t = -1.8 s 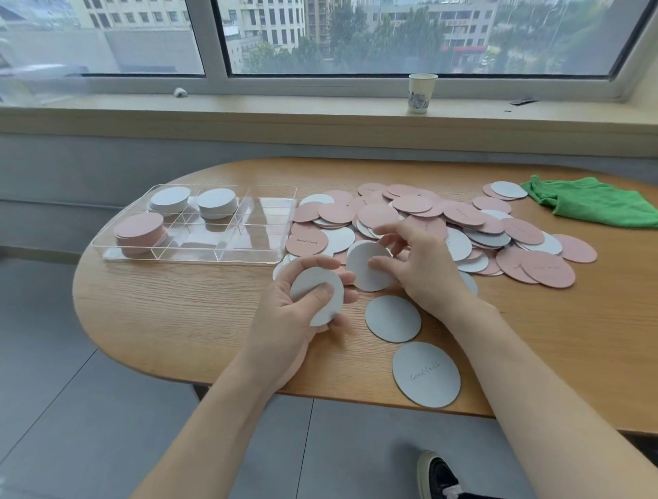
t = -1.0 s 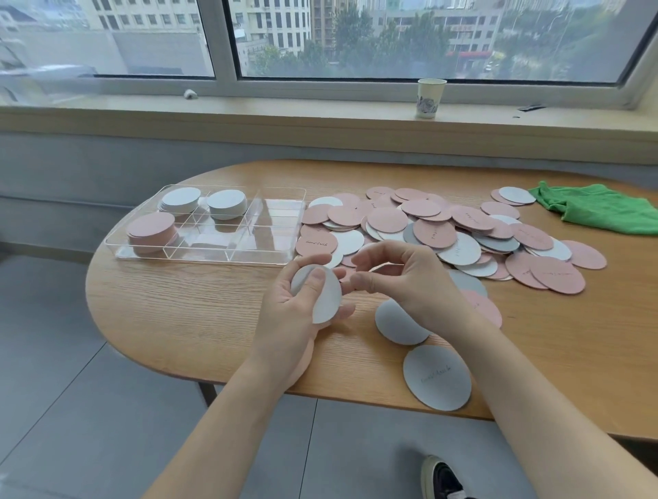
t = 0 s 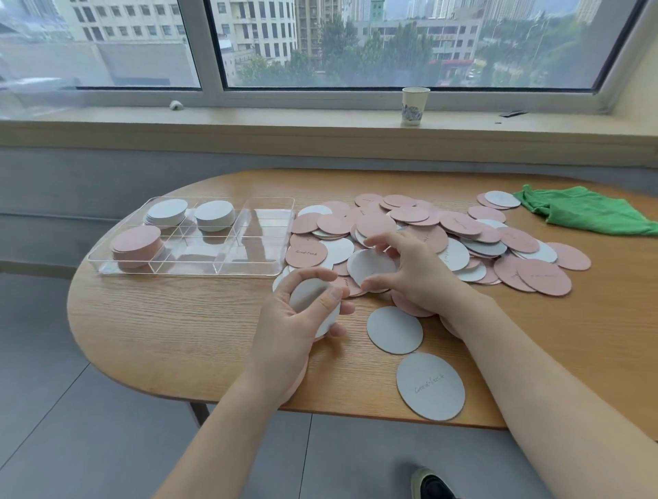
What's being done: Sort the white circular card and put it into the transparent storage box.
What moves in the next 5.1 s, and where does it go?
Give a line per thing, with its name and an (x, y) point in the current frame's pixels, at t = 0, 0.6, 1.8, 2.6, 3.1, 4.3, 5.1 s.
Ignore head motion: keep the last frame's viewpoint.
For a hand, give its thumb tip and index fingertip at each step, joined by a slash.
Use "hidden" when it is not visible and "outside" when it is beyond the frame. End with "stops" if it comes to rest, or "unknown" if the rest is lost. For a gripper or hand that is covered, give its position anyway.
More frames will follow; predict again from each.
stack of white round cards: (315, 307) (316, 306) (344, 304) (368, 317) (370, 315) (293, 309) (292, 307)
left hand: (342, 290)/(334, 275) (344, 291)/(336, 276) (354, 286)/(361, 270) (396, 297)/(388, 284) (420, 295)/(388, 279) (321, 291)/(311, 276) (321, 291)/(311, 276)
right hand: (362, 285)/(365, 243) (360, 285)/(361, 247) (446, 265)/(449, 256) (448, 258)/(463, 252) (469, 260)/(468, 264) (322, 255)/(345, 234) (326, 266)/(347, 269)

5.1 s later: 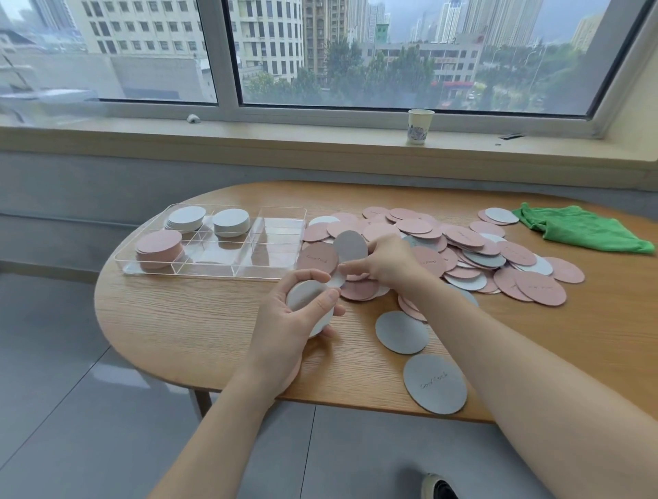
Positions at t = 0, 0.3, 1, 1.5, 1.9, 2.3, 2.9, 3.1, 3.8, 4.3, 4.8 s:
stack of white round cards: (309, 307) (316, 305) (367, 305) (361, 308) (359, 314) (358, 320) (349, 319) (349, 317) (353, 307) (347, 311) (349, 311)
pair of white round cards: (350, 250) (393, 258) (397, 309) hidden hidden hidden hidden hidden hidden hidden hidden
white round card: hidden hidden hidden hidden hidden hidden (402, 275) (404, 270) (360, 320) hidden hidden
left hand: (336, 292)/(327, 279) (346, 287)/(334, 273) (398, 295)/(383, 272) (378, 292)/(375, 271) (381, 299)/(375, 283) (361, 275)/(373, 287) (355, 269)/(363, 286) (351, 269)/(364, 285) (326, 263)/(363, 272) (370, 283)/(361, 278) (379, 299)/(363, 280)
right hand: (338, 272)/(357, 275) (391, 264)/(403, 271) (389, 309)/(398, 321) (393, 317)/(389, 308) (431, 295)/(431, 292) (401, 277)/(406, 271) (397, 271)/(404, 279) (412, 262)/(416, 269) (355, 312)/(351, 309) (402, 275)/(408, 266) (397, 270)/(401, 274)

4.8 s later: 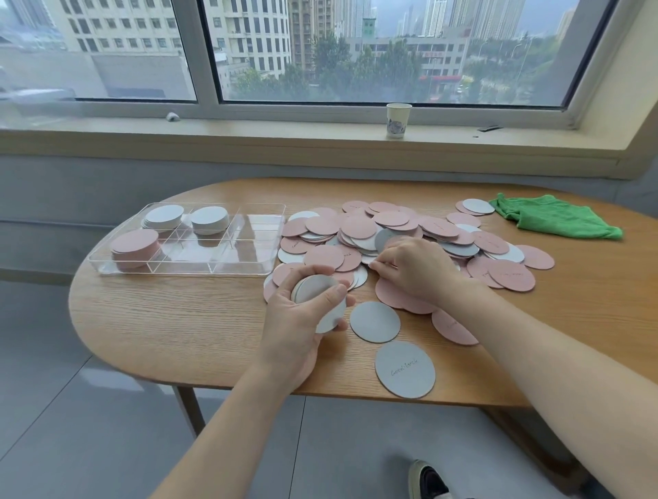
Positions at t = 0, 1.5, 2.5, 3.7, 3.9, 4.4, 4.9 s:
stack of white round cards: (319, 302) (378, 302) (399, 312) (391, 302) (383, 302) (409, 267) (435, 243)
white round card: (443, 269) (443, 269) (439, 270) (404, 314) (396, 314) hidden hidden
left hand: (348, 290)/(333, 271) (408, 293)/(396, 271) (428, 307)/(420, 282) (416, 268)/(397, 270) (397, 270)/(394, 268) (442, 251)/(430, 239) (469, 230)/(454, 223)
right hand: (372, 262)/(376, 266) (455, 285)/(456, 273) (444, 278)/(444, 270) (403, 307)/(399, 303) (400, 313)/(394, 308) (492, 240)/(490, 239) (482, 201)/(484, 200)

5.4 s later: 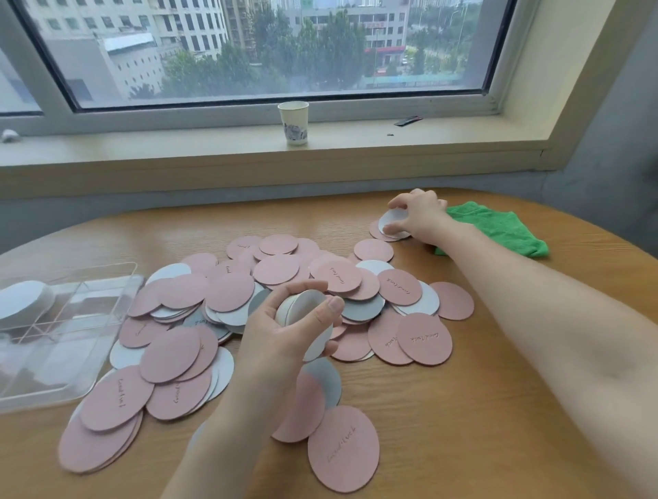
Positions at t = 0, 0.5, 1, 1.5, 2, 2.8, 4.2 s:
stack of white round cards: (304, 324) (292, 352) (264, 434) (263, 439) (277, 438) (261, 470) (282, 454)
white round card: (394, 221) (375, 228) (283, 455) hidden hidden hidden hidden
white round card: (419, 299) (419, 299) (419, 299) (424, 295) (428, 292) (336, 417) hidden
pink round card: (399, 287) (399, 287) (399, 287) (399, 287) (399, 287) (399, 287) (399, 301)
left hand: (341, 307)/(331, 287) (339, 328)/(320, 307) (314, 411)/(292, 377) (304, 414)/(294, 386) (325, 422)/(309, 388) (319, 447)/(302, 404) (316, 428)/(314, 401)
right hand: (383, 227)/(389, 206) (386, 213)/(386, 205) (305, 405)/(312, 383) (406, 333)/(412, 324) (402, 313)/(415, 276) (342, 421)/(358, 389) (388, 332)/(410, 281)

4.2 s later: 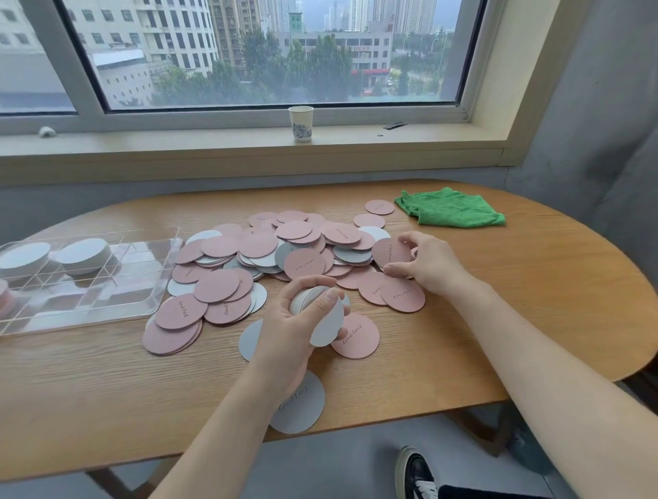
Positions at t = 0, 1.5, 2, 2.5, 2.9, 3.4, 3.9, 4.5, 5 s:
stack of white round cards: (318, 315) (318, 327) (286, 318) (297, 305) (299, 295) (289, 300) (233, 325) (99, 343) (6, 342)
white round card: (399, 263) (343, 324) hidden hidden hidden hidden hidden hidden hidden
white round card: (373, 235) (373, 235) (373, 235) (371, 235) (376, 230) (356, 239) hidden hidden hidden
left hand: (341, 295)/(337, 285) (351, 308)/(337, 292) (316, 305)/(306, 281) (330, 292)/(318, 275) (328, 284)/(321, 266) (315, 275)/(306, 266) (263, 309)/(254, 288) (126, 338)/(133, 295) (23, 342)/(39, 282)
right hand: (383, 270)/(399, 236) (357, 297)/(367, 281) (357, 273)/(366, 265) (372, 237)/(386, 229) (373, 238)/(386, 229) (375, 235)/(375, 239) (249, 347)/(261, 291) (100, 387)/(76, 305) (28, 378)/outside

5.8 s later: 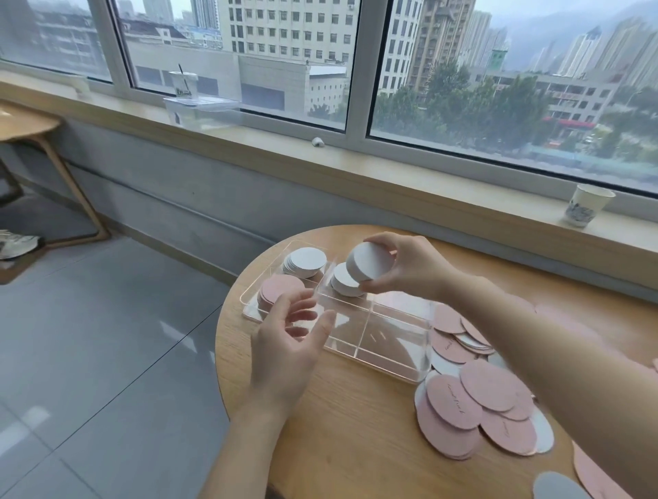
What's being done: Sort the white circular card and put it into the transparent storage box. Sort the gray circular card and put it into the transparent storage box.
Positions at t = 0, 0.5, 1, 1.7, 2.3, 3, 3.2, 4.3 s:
stack of white round cards: (369, 262) (355, 262) stops
gray round card with lettering: outside outside outside outside outside outside outside (496, 494)
left hand: (333, 312)/(318, 292) (347, 330)/(335, 310) (348, 331)/(336, 309) (444, 412)/(434, 370) outside outside outside outside/(564, 473)
right hand: (360, 288)/(362, 244) (351, 279)/(351, 252) (349, 286)/(347, 255) (495, 419)/(490, 378) outside outside outside outside

